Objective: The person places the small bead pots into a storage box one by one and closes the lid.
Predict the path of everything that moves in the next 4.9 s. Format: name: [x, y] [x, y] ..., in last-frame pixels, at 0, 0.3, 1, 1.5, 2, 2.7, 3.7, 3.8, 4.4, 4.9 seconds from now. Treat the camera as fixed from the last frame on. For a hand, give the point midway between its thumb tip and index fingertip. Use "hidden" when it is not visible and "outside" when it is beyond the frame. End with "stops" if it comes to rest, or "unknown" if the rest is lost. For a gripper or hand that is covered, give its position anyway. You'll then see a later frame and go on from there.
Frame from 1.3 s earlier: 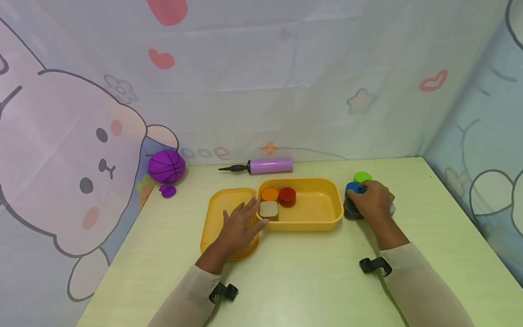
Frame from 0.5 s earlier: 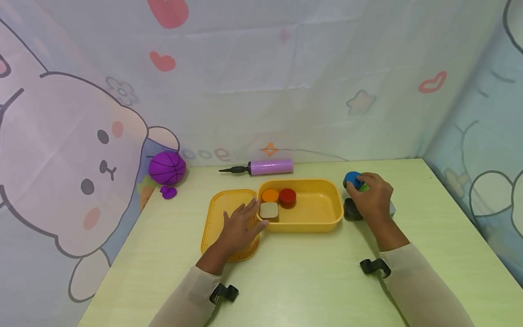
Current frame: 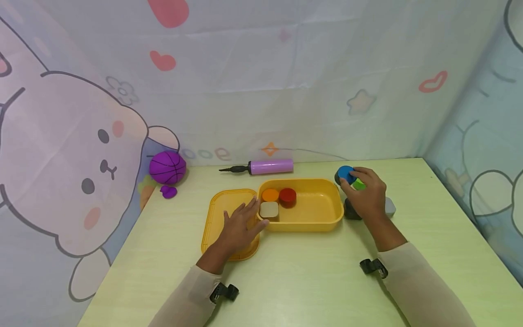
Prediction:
blue round bead pot: [345, 175] [332, 179] [312, 189] [308, 192] [307, 194] stops
right hand: [339, 174] [327, 179] [308, 188] [304, 192] [303, 195] [301, 199] [312, 185] [316, 185] [331, 177] [348, 170]

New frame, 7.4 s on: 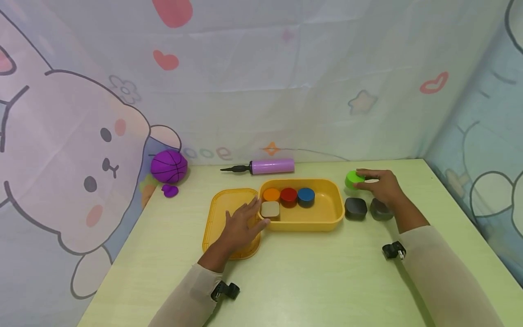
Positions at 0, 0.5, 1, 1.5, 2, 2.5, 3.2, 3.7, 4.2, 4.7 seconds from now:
green round bead pot: [355, 180] [345, 176] [331, 184] [326, 191] [324, 193] stops
right hand: [347, 177] [339, 174] [326, 183] [320, 188] [319, 189] [318, 193] [319, 193] [328, 186] [341, 189] [350, 199]

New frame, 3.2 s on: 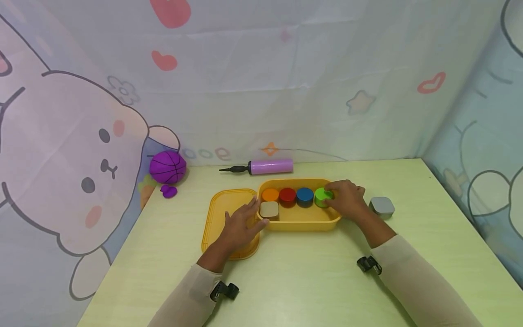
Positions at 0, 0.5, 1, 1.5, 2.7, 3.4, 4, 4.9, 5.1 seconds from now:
dark gray square bead pot: [353, 209] [353, 209] [353, 209] [353, 209] [354, 205] [357, 189] [352, 184] [331, 190] [326, 191]
right hand: [318, 193] [326, 185] [340, 189] [349, 199] [349, 205] [350, 190] [348, 186] [329, 192] [323, 193]

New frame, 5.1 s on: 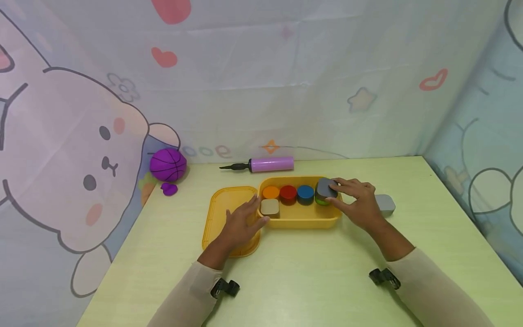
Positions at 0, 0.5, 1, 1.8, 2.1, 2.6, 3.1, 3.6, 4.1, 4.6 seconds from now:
dark gray square bead pot: [327, 189] [310, 194] [301, 198] [293, 204] [291, 206] stops
right hand: [324, 191] [309, 196] [298, 199] [289, 204] [289, 206] [290, 209] [290, 208] [290, 207] [290, 207] [296, 197]

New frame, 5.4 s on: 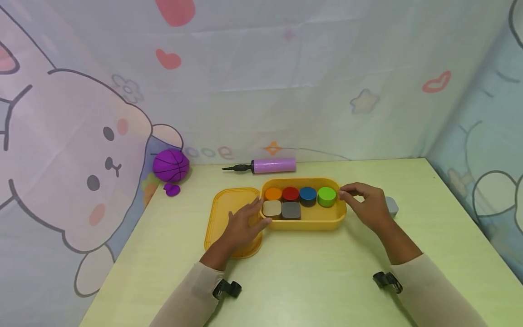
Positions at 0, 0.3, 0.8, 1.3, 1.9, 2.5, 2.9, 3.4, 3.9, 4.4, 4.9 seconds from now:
light gray square bead pot: [391, 205] [391, 205] [391, 205] [391, 205] [386, 207] [385, 208] [385, 208] [385, 206] [383, 199] [373, 195] [366, 192]
right hand: [334, 191] [345, 191] [362, 195] [374, 198] [377, 200] [376, 204] [376, 204] [378, 202] [377, 199] [370, 194] [364, 192]

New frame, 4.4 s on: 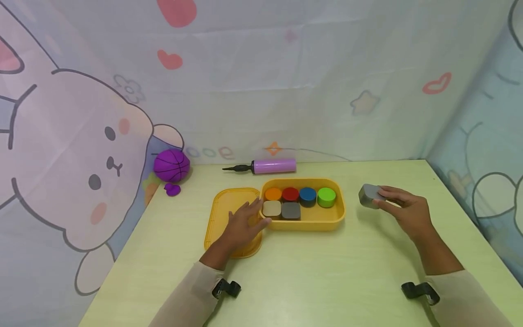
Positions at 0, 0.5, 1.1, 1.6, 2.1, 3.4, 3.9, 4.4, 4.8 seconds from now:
light gray square bead pot: [371, 195] [364, 192] [342, 192] [327, 198] [316, 205] [310, 208] stops
right hand: [369, 195] [363, 193] [341, 193] [324, 198] [313, 204] [310, 207] [310, 206] [312, 199] [302, 208]

